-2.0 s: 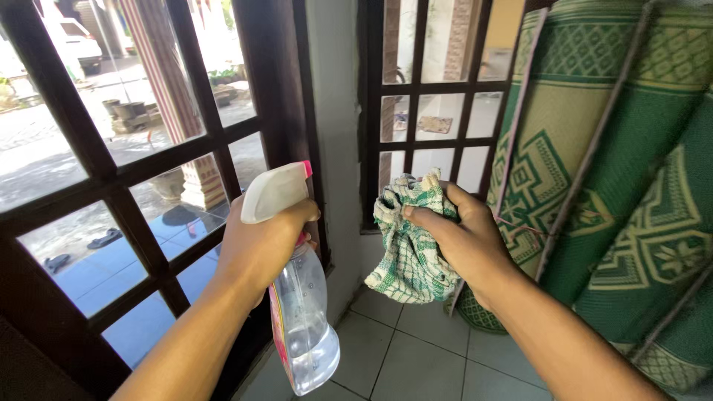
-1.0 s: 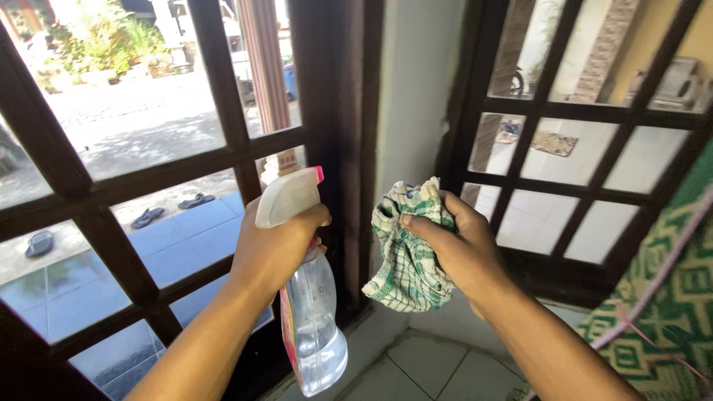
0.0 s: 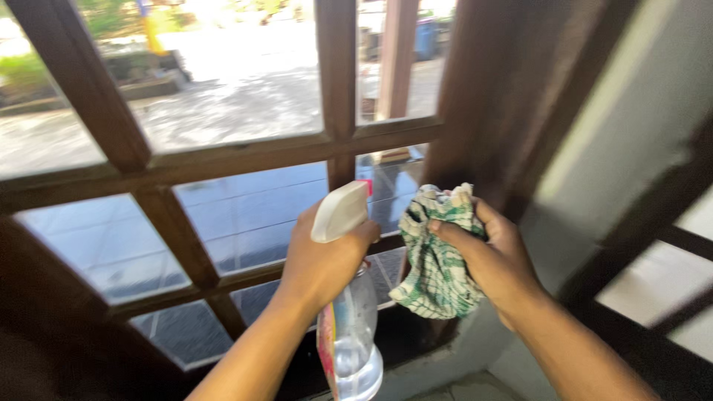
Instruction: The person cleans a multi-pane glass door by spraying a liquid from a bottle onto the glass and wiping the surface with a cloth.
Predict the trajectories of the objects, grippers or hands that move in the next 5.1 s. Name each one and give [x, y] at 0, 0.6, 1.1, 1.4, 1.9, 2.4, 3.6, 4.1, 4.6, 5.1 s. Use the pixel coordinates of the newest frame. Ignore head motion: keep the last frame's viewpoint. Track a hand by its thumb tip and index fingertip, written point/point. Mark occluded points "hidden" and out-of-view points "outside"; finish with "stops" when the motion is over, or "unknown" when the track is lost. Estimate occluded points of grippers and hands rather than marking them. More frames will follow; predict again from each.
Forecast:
clear spray bottle with white head and pink nozzle: [352, 292] [333, 304] [308, 272] [312, 282] [307, 285] [293, 287] [291, 287] [292, 291] [288, 290] [285, 293]
green and white checked cloth: [439, 253] [397, 270] [380, 271] [373, 268] [361, 242] [351, 247] [365, 278] [364, 284] [348, 244] [362, 257]
left hand: [371, 226]/[368, 207] [348, 257]/[338, 233] [328, 271]/[321, 250] [335, 278]/[329, 268] [327, 285]/[320, 268] [316, 285]/[307, 263] [314, 286]/[304, 266] [317, 289]/[308, 271] [312, 289]/[302, 273] [311, 289]/[300, 270]
right hand: [434, 226]/[432, 213] [392, 248]/[389, 234] [376, 256]/[382, 234] [370, 261]/[374, 238] [364, 247]/[374, 220] [359, 261]/[351, 236] [365, 286]/[369, 267] [360, 292]/[364, 271] [350, 260]/[357, 229] [366, 261]/[382, 233]

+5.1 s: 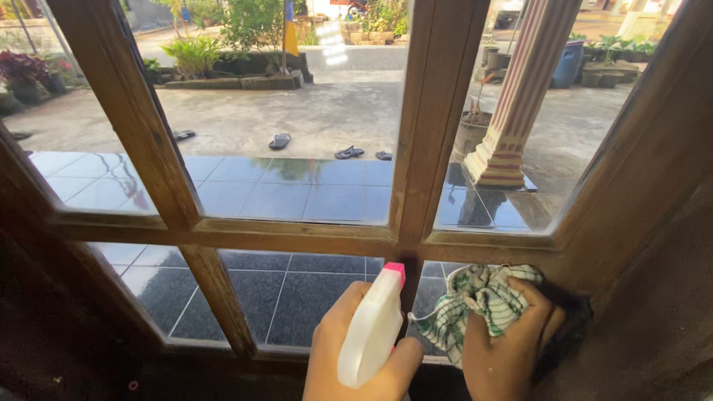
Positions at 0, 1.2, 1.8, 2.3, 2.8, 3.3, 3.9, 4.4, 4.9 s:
clear spray bottle with white head and pink nozzle: [371, 332] [289, 319] [252, 308] [235, 303] [233, 300] [239, 296] [227, 298] [219, 299] [214, 298]
green and white checked cloth: [477, 305] [392, 302] [357, 290] [329, 291] [325, 265] [384, 315] [401, 324] [378, 275] [320, 288]
left hand: [409, 339]/[397, 305] [309, 328]/[307, 297] [277, 312]/[283, 274] [259, 304]/[259, 277] [259, 302]/[254, 285] [266, 293]/[258, 284] [257, 301]/[251, 287] [247, 306]/[248, 267] [236, 302]/[242, 271]
right hand: [480, 313]/[515, 281] [388, 310]/[422, 280] [354, 305]/[365, 270] [319, 315]/[322, 289] [318, 288]/[325, 260] [380, 320]/[401, 302] [399, 330]/[412, 307] [382, 276]/[410, 259] [323, 307]/[335, 267]

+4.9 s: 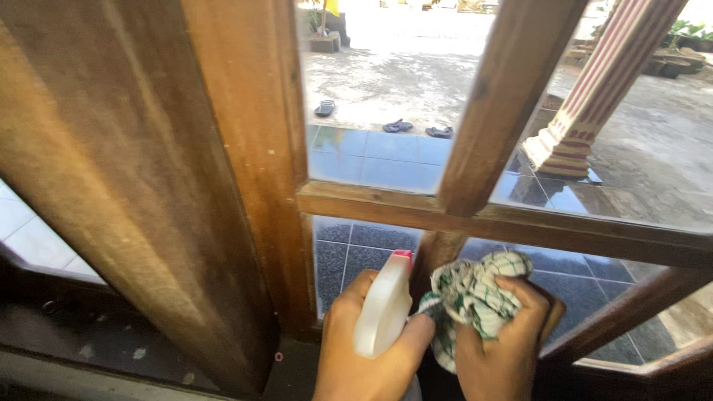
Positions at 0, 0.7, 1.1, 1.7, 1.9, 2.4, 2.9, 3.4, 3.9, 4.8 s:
clear spray bottle with white head and pink nozzle: [384, 312] [391, 310] [380, 308] [386, 296] [388, 293] [375, 309] [374, 314] [367, 319] [376, 320] [338, 253]
green and white checked cloth: [474, 299] [480, 292] [427, 269] [441, 287] [445, 293] [455, 306] [448, 300] [434, 298] [407, 281] [435, 254]
left hand: [423, 323]/[407, 280] [423, 305]/[407, 310] [415, 316]/[401, 286] [421, 297]/[397, 281] [422, 291]/[406, 288] [409, 302]/[385, 294] [400, 301]/[381, 298] [393, 306]/[372, 305] [400, 306]/[384, 297] [375, 245]/[366, 214]
right hand: [472, 319]/[500, 279] [472, 305]/[507, 272] [415, 307]/[418, 272] [405, 306]/[401, 296] [401, 309]/[408, 285] [407, 326]/[399, 301] [422, 327]/[404, 303] [413, 325]/[404, 302] [421, 325]/[401, 292] [436, 249]/[450, 193]

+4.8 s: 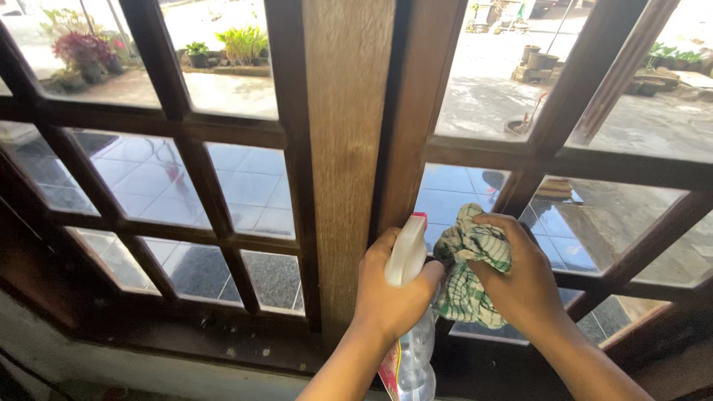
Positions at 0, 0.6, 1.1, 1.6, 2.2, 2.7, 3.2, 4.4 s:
clear spray bottle with white head and pink nozzle: [407, 271] [397, 250] [386, 256] [406, 262] [397, 268] [394, 268] [401, 269] [423, 265]
green and white checked cloth: [470, 267] [462, 260] [465, 264] [476, 277] [467, 241] [462, 240] [463, 253] [466, 283]
left hand: [435, 265]/[422, 241] [428, 246]/[413, 226] [415, 255]/[404, 222] [432, 264]/[422, 249] [420, 273]/[412, 262] [419, 273]/[414, 256] [427, 270]/[422, 255] [452, 267]/[442, 251]
right hand: [470, 263]/[479, 222] [463, 267]/[469, 220] [472, 279]/[474, 230] [484, 286]/[491, 241] [465, 259]/[482, 222] [465, 259]/[477, 227] [460, 271]/[469, 241] [463, 299]/[458, 279]

